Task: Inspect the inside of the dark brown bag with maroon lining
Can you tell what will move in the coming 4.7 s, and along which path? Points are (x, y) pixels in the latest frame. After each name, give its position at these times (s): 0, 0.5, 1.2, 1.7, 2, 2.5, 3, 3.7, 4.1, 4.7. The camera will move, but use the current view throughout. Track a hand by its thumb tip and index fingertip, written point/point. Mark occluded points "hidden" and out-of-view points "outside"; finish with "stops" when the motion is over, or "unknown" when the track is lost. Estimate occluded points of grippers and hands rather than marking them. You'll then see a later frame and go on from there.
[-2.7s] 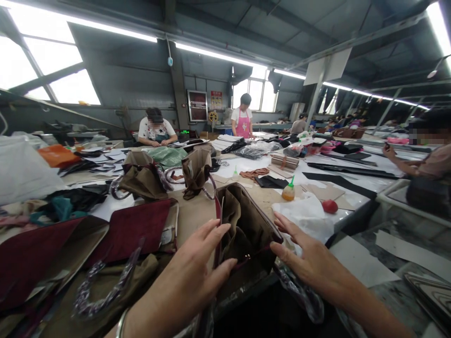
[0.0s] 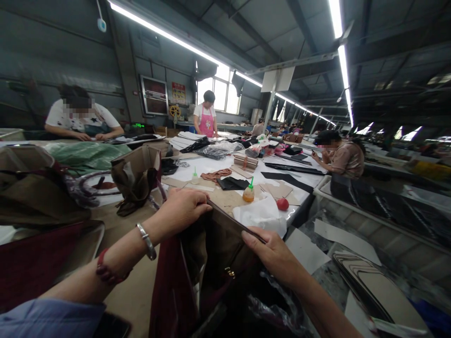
brown and maroon handbag: (208, 268) (205, 269) (199, 274) (196, 268) (198, 265) (197, 261) (196, 260) (198, 262) (198, 260) (202, 262)
left hand: (210, 207)/(205, 212) (211, 205)/(206, 210) (209, 206)/(206, 209) (199, 206)/(197, 208) (202, 202)/(200, 204) (202, 202)/(200, 205) (202, 201)/(200, 204) (202, 202)/(200, 205) (204, 199)/(202, 204) (204, 202)/(204, 204)
right hand: (243, 233)/(234, 241) (248, 233)/(237, 232) (230, 229)/(225, 232) (230, 224)/(235, 235) (230, 226)/(235, 235) (230, 225)/(235, 235) (226, 228)/(229, 233) (225, 226)/(231, 235) (226, 224)/(229, 232) (213, 209)/(213, 216)

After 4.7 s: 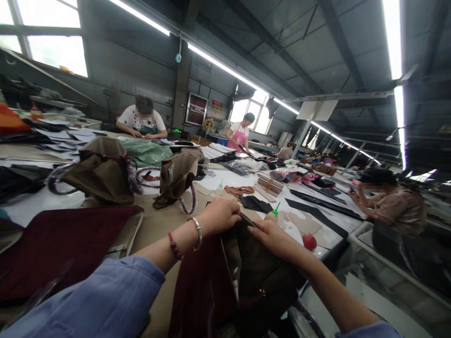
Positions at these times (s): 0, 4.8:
brown and maroon handbag: (234, 280) outside
left hand: (240, 218)/(238, 221) (170, 299)/(194, 247)
right hand: (248, 229)/(245, 235) outside/(170, 332)

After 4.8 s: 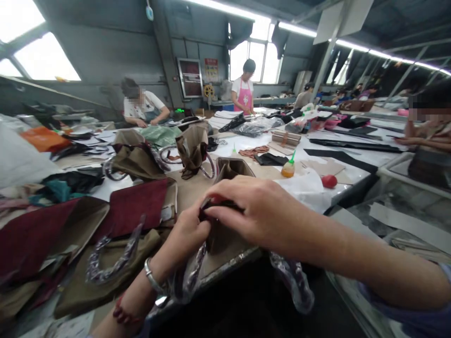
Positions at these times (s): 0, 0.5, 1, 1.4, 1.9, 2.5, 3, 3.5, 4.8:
brown and maroon handbag: (233, 225) (237, 229) (245, 213) (245, 207) stops
left hand: (208, 217)/(216, 188) (209, 213)/(227, 184) (219, 200)/(228, 190) (221, 197)/(231, 176) (223, 179)/(226, 177) (225, 179)/(225, 180) (222, 175)/(226, 179) (222, 177)/(224, 181) (217, 174)/(219, 177)
right hand: (212, 216)/(207, 215) (237, 185)/(239, 178) (249, 180)/(255, 183) (248, 172)/(254, 178) (250, 175)/(253, 178) (245, 170)/(252, 173) (247, 174)/(254, 177) (246, 169)/(252, 173) (238, 164)/(244, 164)

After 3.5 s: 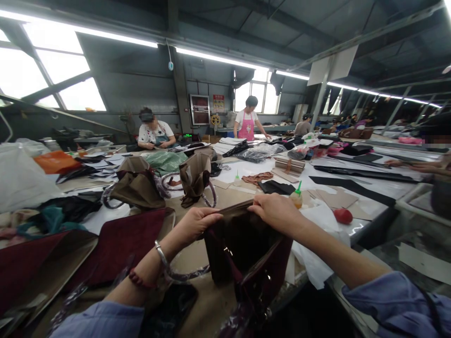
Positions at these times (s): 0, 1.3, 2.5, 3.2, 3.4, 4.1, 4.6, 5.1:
left hand: (224, 217)/(227, 219) (219, 211)/(221, 214) (219, 214)/(223, 212) (222, 214)/(224, 213) (224, 218)/(227, 216) (251, 211)/(249, 213) (243, 218)/(248, 220) (246, 216)/(252, 215)
right hand: (250, 206)/(257, 210) (242, 199)/(249, 198) (245, 198)/(245, 192) (245, 198)/(246, 197) (246, 199)/(247, 198) (253, 201)/(253, 202) (259, 206)/(258, 200) (257, 201)/(255, 201)

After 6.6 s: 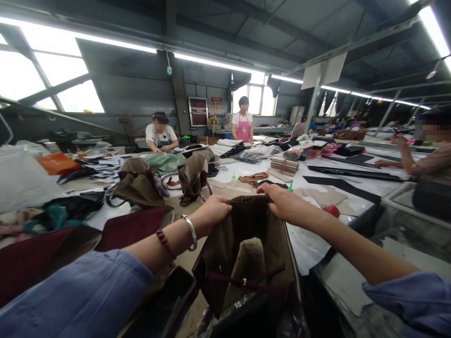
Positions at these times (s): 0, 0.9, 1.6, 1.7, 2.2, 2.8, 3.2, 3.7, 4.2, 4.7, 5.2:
brown and maroon handbag: (247, 263) (237, 259) (248, 257) (251, 257) (255, 258) (262, 254) (258, 253) (255, 252) (266, 253) (259, 247) (253, 247)
left hand: (234, 213)/(245, 208) (228, 217)/(237, 209) (232, 203)/(234, 204) (231, 204)/(235, 205) (230, 204)/(236, 204) (233, 202)/(240, 202) (233, 203)/(239, 203) (237, 203)/(243, 202) (240, 200)/(238, 205) (239, 198)/(238, 202) (238, 197)/(237, 202)
right hand: (269, 202)/(258, 194) (236, 203)/(241, 201) (244, 207)/(242, 202) (246, 206)/(242, 203) (252, 203)/(250, 199) (252, 201)/(247, 193) (250, 200)/(250, 198) (250, 198)/(249, 191) (256, 200)/(253, 202) (249, 198)/(254, 199) (244, 197)/(245, 198)

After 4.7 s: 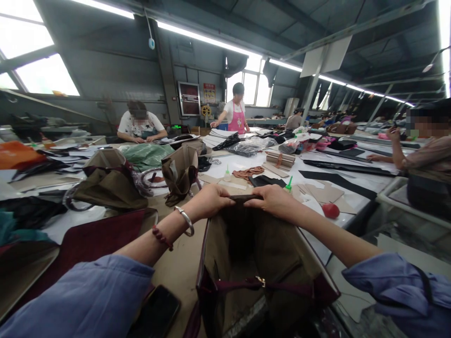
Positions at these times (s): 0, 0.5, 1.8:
brown and maroon handbag: (259, 269) (252, 269) (248, 284)
left hand: (234, 203)/(233, 208) (233, 203)/(232, 208) (234, 208)/(231, 217)
right hand: (247, 202)/(252, 203) (240, 202)/(241, 202) (241, 207)/(241, 207)

